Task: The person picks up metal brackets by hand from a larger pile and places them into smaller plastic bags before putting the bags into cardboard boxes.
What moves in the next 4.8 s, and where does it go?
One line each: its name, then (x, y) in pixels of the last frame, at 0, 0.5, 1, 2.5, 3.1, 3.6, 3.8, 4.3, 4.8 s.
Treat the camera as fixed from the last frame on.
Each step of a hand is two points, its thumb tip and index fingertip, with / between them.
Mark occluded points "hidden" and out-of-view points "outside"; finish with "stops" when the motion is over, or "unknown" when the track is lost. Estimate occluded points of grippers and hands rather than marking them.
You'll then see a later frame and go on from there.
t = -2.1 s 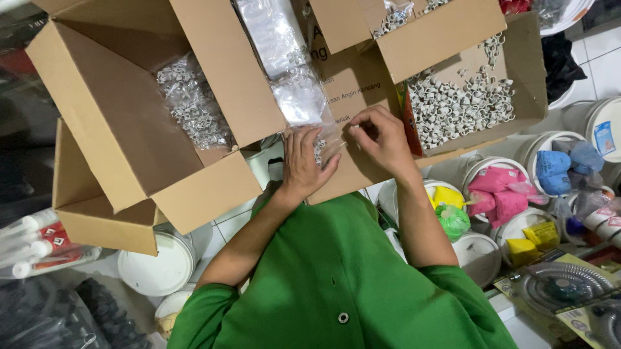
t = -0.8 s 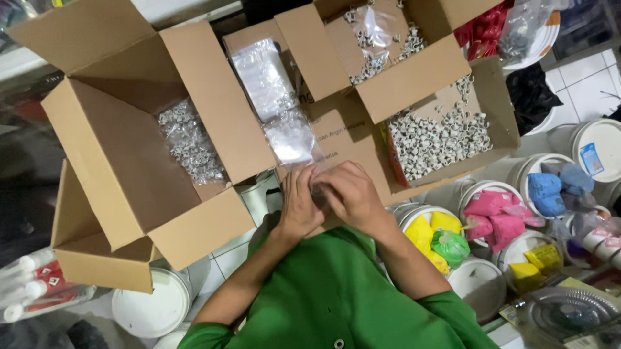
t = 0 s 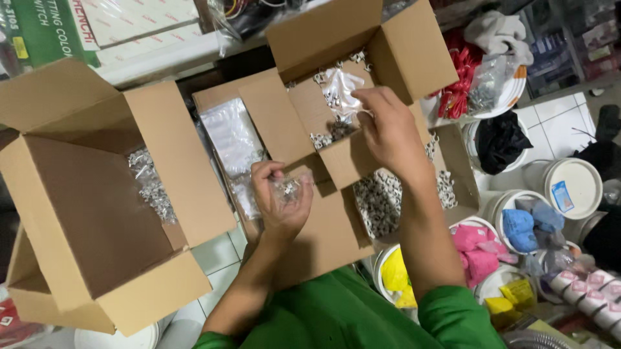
small clear plastic bag of brackets: (290, 189) (299, 182) (300, 177) (308, 179) (306, 175) (306, 173) (307, 172) (306, 174) (302, 181)
handful of small white brackets: hidden hidden hidden (334, 128) (319, 138) (320, 140) (318, 141) (318, 140) (318, 125)
crumpled clear plastic wrapper: (343, 89) (340, 83) (357, 80) (354, 97) stops
left hand: (304, 176)/(280, 164) (311, 165)/(282, 150) (310, 166)/(285, 148) (319, 172)/(294, 150) (313, 167)/(292, 150) (315, 165)/(294, 151) (315, 166)/(294, 150) (312, 170)/(294, 153) (311, 174)/(289, 159)
right hand: (362, 116)/(356, 96) (347, 111)/(327, 86) (341, 108)/(329, 92) (355, 117)/(352, 107) (325, 146)/(311, 122) (325, 157)/(308, 125) (329, 160)/(313, 124) (321, 150)/(306, 125) (319, 130)/(317, 119)

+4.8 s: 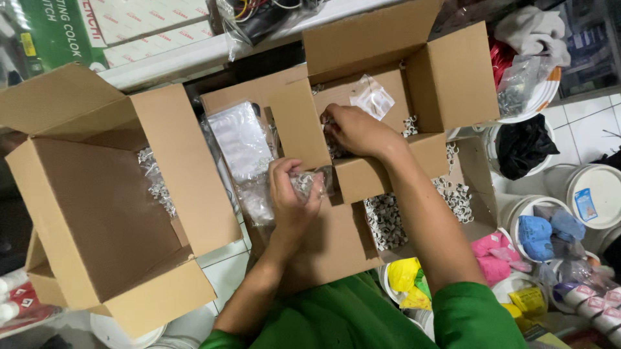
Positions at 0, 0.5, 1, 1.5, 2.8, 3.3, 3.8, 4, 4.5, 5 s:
small clear plastic bag of brackets: (310, 183) (294, 217) (285, 249) (275, 250) (277, 249) stops
handful of small white brackets: (330, 124) (338, 104) (307, 197) (291, 216) (284, 231) stops
single small white bracket: hidden hidden hidden hidden hidden (305, 220) (311, 222) (311, 223) (303, 241) (291, 250)
left hand: (319, 176)/(298, 161) (303, 207)/(284, 193) (296, 243)/(276, 230) (286, 246)/(265, 232) (288, 248)/(268, 237) (288, 252)/(269, 236) stops
right hand: (330, 129)/(329, 117) (332, 106)/(337, 101) (305, 203)/(308, 199) (296, 217)/(295, 207) (311, 222)/(307, 214) (307, 223)/(306, 216) (312, 226)/(312, 221) (314, 226)/(315, 219) (304, 244)/(303, 236) (292, 252)/(296, 243)

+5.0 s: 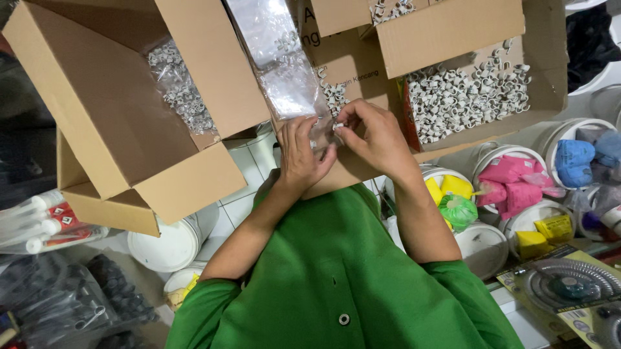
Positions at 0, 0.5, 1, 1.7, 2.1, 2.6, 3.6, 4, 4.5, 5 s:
small clear plastic bag of brackets: (321, 135) (321, 136) (323, 135) (327, 136) (310, 134) (315, 133) (326, 135) (335, 140) (329, 139) (309, 150)
single small white bracket: hidden hidden hidden hidden (347, 110) (360, 113) hidden hidden hidden hidden
left hand: (331, 145)/(314, 116) (332, 147)/(312, 115) (322, 154)/(307, 112) (309, 133)/(319, 121) (289, 128)/(300, 121) (292, 130)/(307, 120) (300, 126)/(319, 115) (324, 134)/(329, 128) (311, 129)/(320, 128) (293, 147)/(287, 126)
right hand: (339, 130)/(343, 119) (334, 146)/(337, 125) (355, 130)/(357, 128) (348, 143)/(348, 132) (354, 120)/(350, 107) (359, 118)/(365, 109) (347, 129)/(352, 124) (353, 132)/(353, 127) (355, 133)/(347, 129) (328, 139)/(324, 133)

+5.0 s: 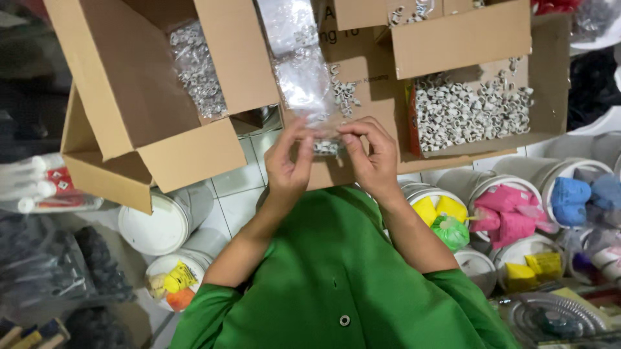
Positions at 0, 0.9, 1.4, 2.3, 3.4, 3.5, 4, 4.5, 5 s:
small clear plastic bag of brackets: (325, 142) (199, 141) (198, 108) (203, 23) (224, 19) (222, 20) (214, 33) stops
left hand: (310, 137)/(308, 116) (201, 168)/(180, 130) (173, 101)/(182, 102) (169, 57)/(137, 4) (157, 58)/outside (158, 58)/outside (157, 55)/outside (165, 50)/outside (169, 102)/(162, 67)
right hand: (345, 135)/(342, 129) (231, 129)/(233, 128) (210, 118)/(222, 93) (213, 33)/(217, 20) (231, 21)/(228, 14) (224, 24)/(226, 16) (238, 37)/(240, 31) (171, 97)/(167, 63) (231, 139)/(227, 101)

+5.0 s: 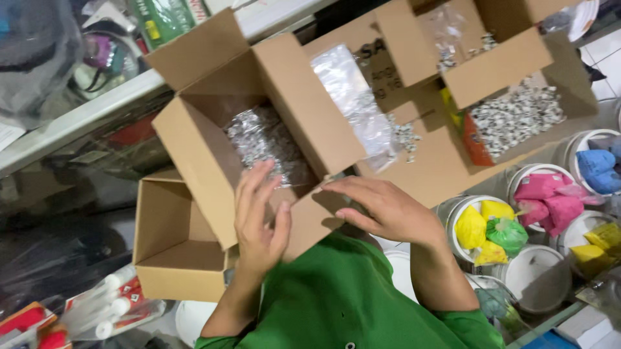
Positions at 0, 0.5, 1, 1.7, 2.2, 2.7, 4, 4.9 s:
empty small clear plastic bag: hidden hidden (407, 131) (407, 131) (407, 131) (407, 131) (405, 137) (445, 152)
left hand: (283, 203)/(277, 178) (436, 214)/(445, 187) (416, 185)/(414, 158) (393, 154)/(391, 140) (389, 152)/(389, 142) (386, 147)/(386, 143) (397, 167)/(393, 149) (390, 160)/(388, 142)
right hand: (340, 216)/(328, 186) (443, 184)/(438, 167) (444, 161)/(443, 148) (407, 165)/(412, 152) (413, 166)/(416, 154) (394, 170)/(397, 155) (408, 162)/(414, 156) (456, 152)/(453, 143)

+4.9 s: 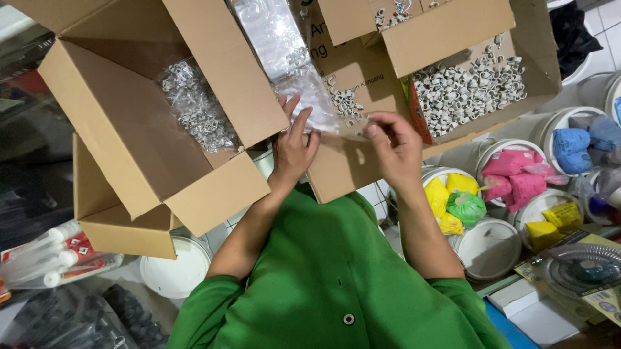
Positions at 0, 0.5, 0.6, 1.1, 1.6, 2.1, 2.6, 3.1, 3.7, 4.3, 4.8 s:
empty small clear plastic bag: (342, 126) (351, 141) (346, 147) (345, 167) (338, 172) (342, 172) (352, 162) (356, 156) (357, 157) (338, 145) (340, 144)
left hand: (314, 131)/(310, 111) (357, 169)/(329, 135) (356, 171)/(336, 136) (349, 166)/(340, 144) (331, 152)/(324, 144) (326, 157)/(322, 143) (344, 183)/(321, 117) (326, 148)/(335, 153) (355, 177)/(348, 128) (338, 152)/(330, 130) (340, 155)/(330, 130)
right hand: (370, 128)/(369, 118) (369, 149)/(377, 138) (358, 154)/(367, 148) (355, 156)/(347, 156) (351, 166)/(348, 161) (356, 167)/(350, 162) (373, 169)/(364, 160) (379, 158)/(365, 141) (358, 160)/(360, 155) (370, 144)/(380, 124) (353, 137)/(356, 125)

